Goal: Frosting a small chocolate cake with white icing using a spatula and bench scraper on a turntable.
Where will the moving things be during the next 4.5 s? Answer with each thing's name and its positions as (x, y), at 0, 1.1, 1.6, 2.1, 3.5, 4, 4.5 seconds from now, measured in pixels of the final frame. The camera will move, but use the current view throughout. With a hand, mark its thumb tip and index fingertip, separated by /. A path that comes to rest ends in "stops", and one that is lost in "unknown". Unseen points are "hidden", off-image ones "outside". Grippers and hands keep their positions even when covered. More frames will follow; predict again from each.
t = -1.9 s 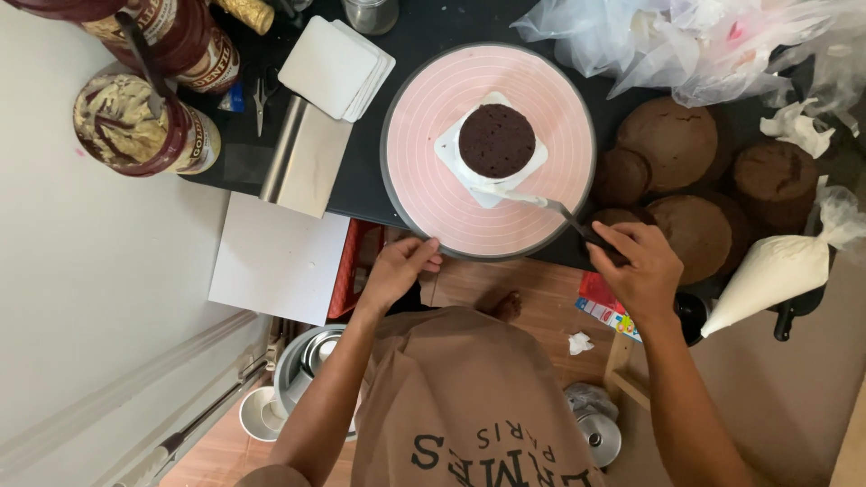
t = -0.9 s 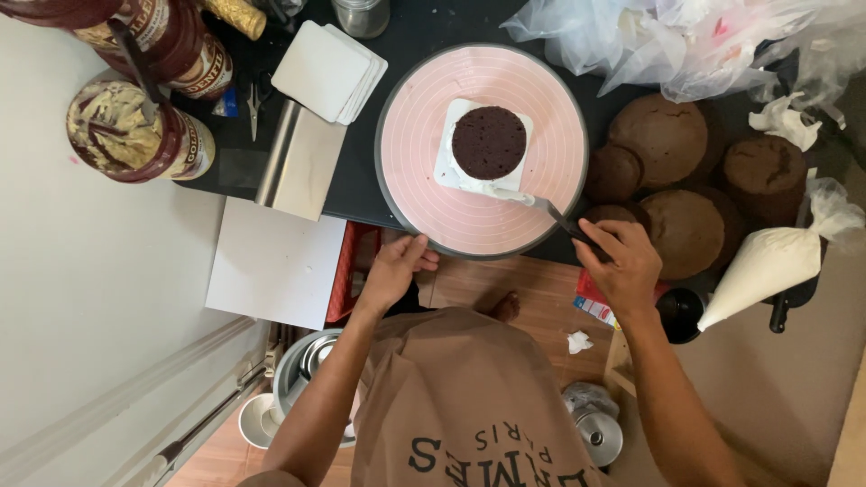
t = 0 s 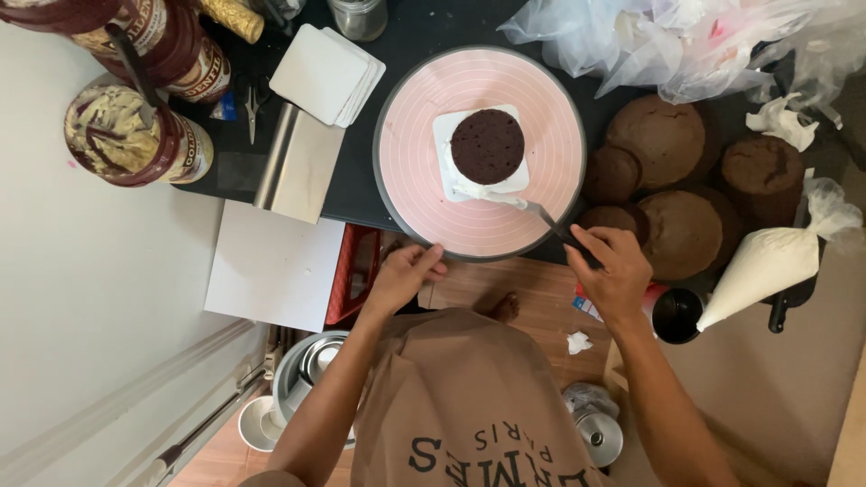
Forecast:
offset spatula with black handle: (536, 208) (550, 214) (549, 224) (562, 205) (548, 216) (580, 201) (598, 211)
left hand: (438, 246)/(438, 258) (422, 238)/(426, 249) (412, 227)/(418, 237) (438, 246)/(446, 259) (431, 240)/(441, 250) (409, 222)/(420, 227) (416, 233)/(435, 244)
right hand: (570, 247)/(574, 227) (583, 249)/(588, 229) (583, 261)/(590, 240) (591, 249)/(602, 230) (578, 253)/(584, 234) (606, 235)/(618, 208) (634, 246)/(644, 226)

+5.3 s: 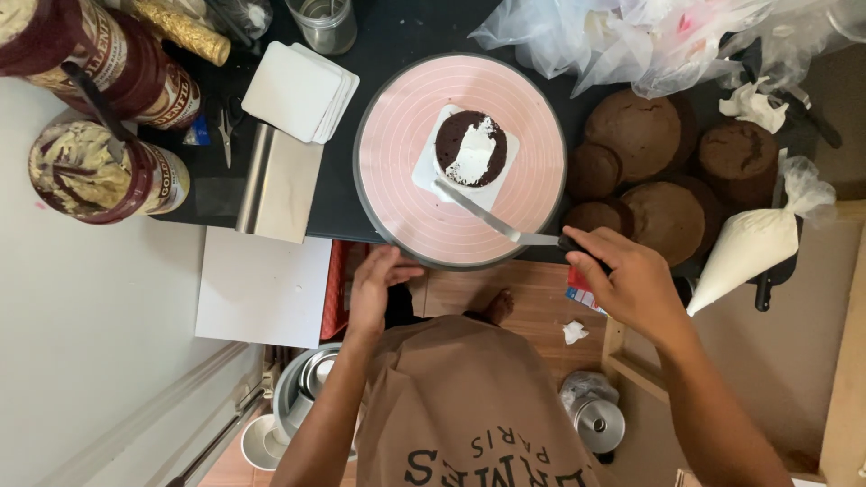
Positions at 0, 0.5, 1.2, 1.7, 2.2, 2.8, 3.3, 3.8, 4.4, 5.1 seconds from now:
offset spatula with black handle: (524, 238) (522, 223) (522, 256) (522, 246) (524, 226) (568, 223) (550, 236) (554, 225) (552, 228) (529, 233)
left hand: (398, 251)/(406, 253) (389, 246)/(394, 241) (407, 258)/(415, 265) (404, 255)/(411, 262) (404, 252)/(419, 263) (384, 239)/(392, 243) (400, 248)/(408, 247) (402, 254)/(411, 262) (410, 258)/(418, 268) (398, 249)/(404, 253)
right hand: (573, 253)/(570, 227) (564, 241)/(564, 212) (569, 268)/(568, 242) (561, 265)/(566, 236) (561, 245)/(565, 221) (600, 259)/(609, 232) (586, 260)/(591, 239) (589, 254)/(596, 228) (583, 260)/(589, 235) (562, 260)/(567, 232)

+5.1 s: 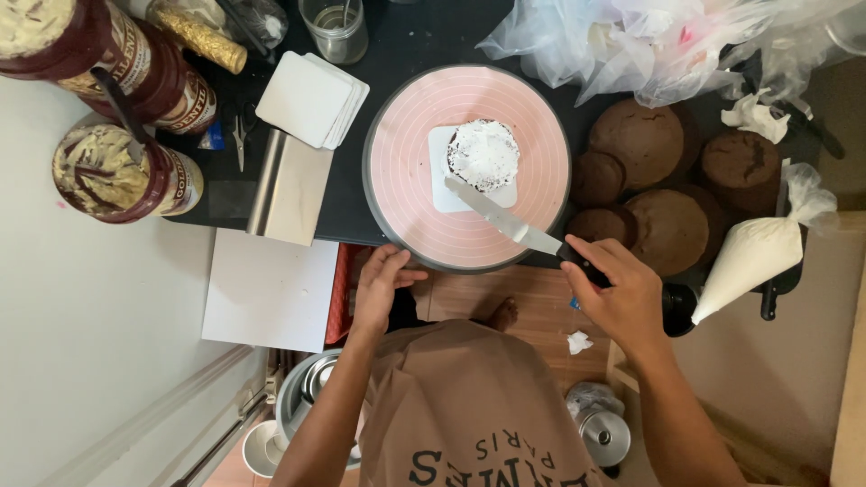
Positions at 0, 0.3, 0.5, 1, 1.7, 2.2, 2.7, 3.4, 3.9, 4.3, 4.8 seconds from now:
offset spatula with black handle: (533, 237) (549, 229) (579, 209) (532, 241) (573, 216) (529, 242) (574, 224) (520, 237) (519, 228) (539, 202) (558, 215)
small chocolate cake on white square board: (482, 156) (482, 158) (481, 158) (476, 157) (475, 158) (474, 158) (468, 161) (474, 163) (473, 165) (475, 170) (484, 177)
left hand: (403, 251)/(409, 255) (408, 251)/(409, 259) (422, 261)/(421, 268) (403, 251)/(400, 239) (421, 267)/(424, 276) (405, 254)/(408, 252) (409, 260)/(412, 261) (405, 255)/(406, 255) (397, 249)/(399, 246) (402, 251)/(406, 249) (411, 262)/(415, 270)
right hand: (565, 264)/(571, 236) (575, 259)/(584, 231) (602, 246)/(616, 222) (568, 266)/(575, 242) (607, 245)/(617, 223) (563, 264)/(566, 239) (609, 254)/(620, 229) (560, 256)/(564, 232) (559, 247)/(563, 226) (572, 230)/(581, 209) (589, 243)/(599, 224)

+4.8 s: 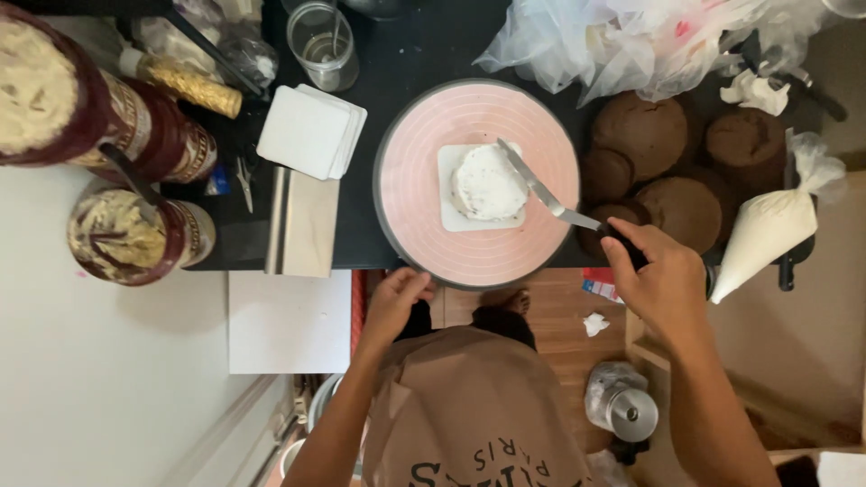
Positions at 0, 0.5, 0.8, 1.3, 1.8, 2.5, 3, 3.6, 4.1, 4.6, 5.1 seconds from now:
offset spatula with black handle: (568, 215) (544, 228) (564, 241) (512, 262) (506, 240) (552, 217) (555, 202) (523, 260) (518, 213) (496, 208) (509, 222)
metal bench scraper: (302, 222) (302, 222) (302, 222) (302, 222) (302, 222) (302, 222) (302, 222) (287, 211) (297, 229) (296, 281) (415, 257)
left hand: (423, 274)/(428, 280) (408, 254)/(408, 255) (409, 254)/(410, 263) (410, 260)/(413, 264) (410, 265)/(416, 265) (409, 256)/(413, 251) (411, 261)/(411, 257) (283, 237)/(248, 228) (289, 245)/(269, 249) (284, 300)/(294, 289) (381, 273)/(392, 257)
right hand: (603, 240)/(610, 220) (572, 264)/(582, 241) (596, 278)/(608, 259) (546, 297)/(556, 277) (548, 257)/(557, 239) (591, 234)/(594, 215) (592, 218)/(594, 201) (564, 275)/(555, 259) (554, 247)/(532, 234) (518, 244)/(512, 214) (543, 238)/(539, 212)

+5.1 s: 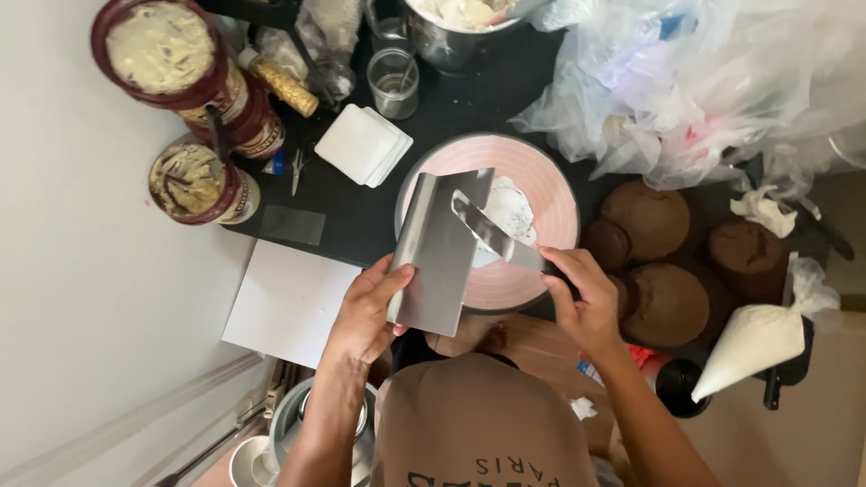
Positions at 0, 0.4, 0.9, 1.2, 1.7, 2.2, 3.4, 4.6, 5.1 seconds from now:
offset spatula with black handle: (520, 253) (631, 270) (619, 292) (589, 273) hidden hidden hidden hidden hidden
metal bench scraper: (437, 252) (473, 251) (490, 244) (468, 225) (538, 294) (629, 330) (565, 260) (552, 265) (555, 265)
left hand: (405, 265)/(417, 258) (435, 268)/(443, 257) (454, 265)/(465, 249) (429, 258)/(441, 245) (506, 317)/(515, 299) (611, 353)/(648, 380) (405, 218)/(401, 213) (419, 262)/(414, 261) (429, 276)/(428, 286)
right hand: (546, 273)/(546, 249) (630, 297)/(609, 278) (601, 327)/(584, 313) (570, 314)/(591, 294) (553, 285)/(575, 260) (602, 383)/(617, 356) (541, 290)/(548, 283) (527, 296)/(533, 289) (530, 296)/(534, 288)

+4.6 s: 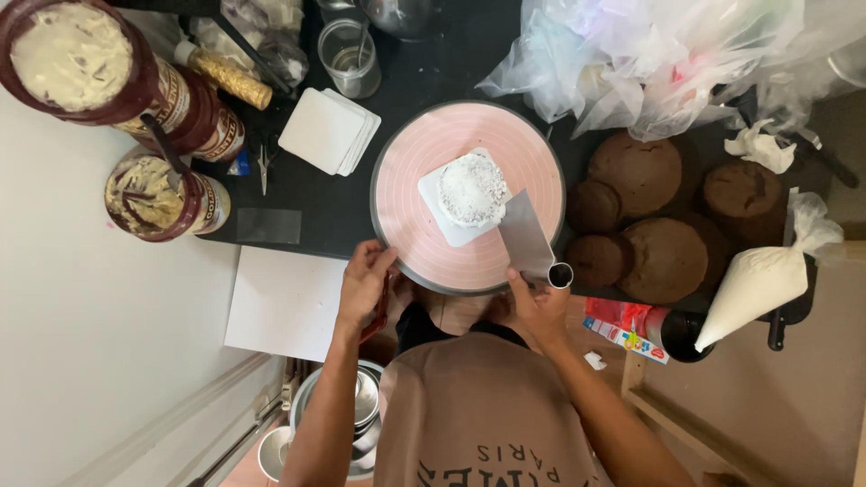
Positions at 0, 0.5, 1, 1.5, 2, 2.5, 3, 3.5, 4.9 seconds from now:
left hand: (394, 251)/(389, 249) (407, 264)/(408, 273) (443, 250)/(415, 208) (449, 255)/(416, 154) (385, 213)/(353, 180) (388, 254)/(382, 256) (405, 261)/(403, 273) (403, 263)/(399, 265) (400, 262)/(398, 264)

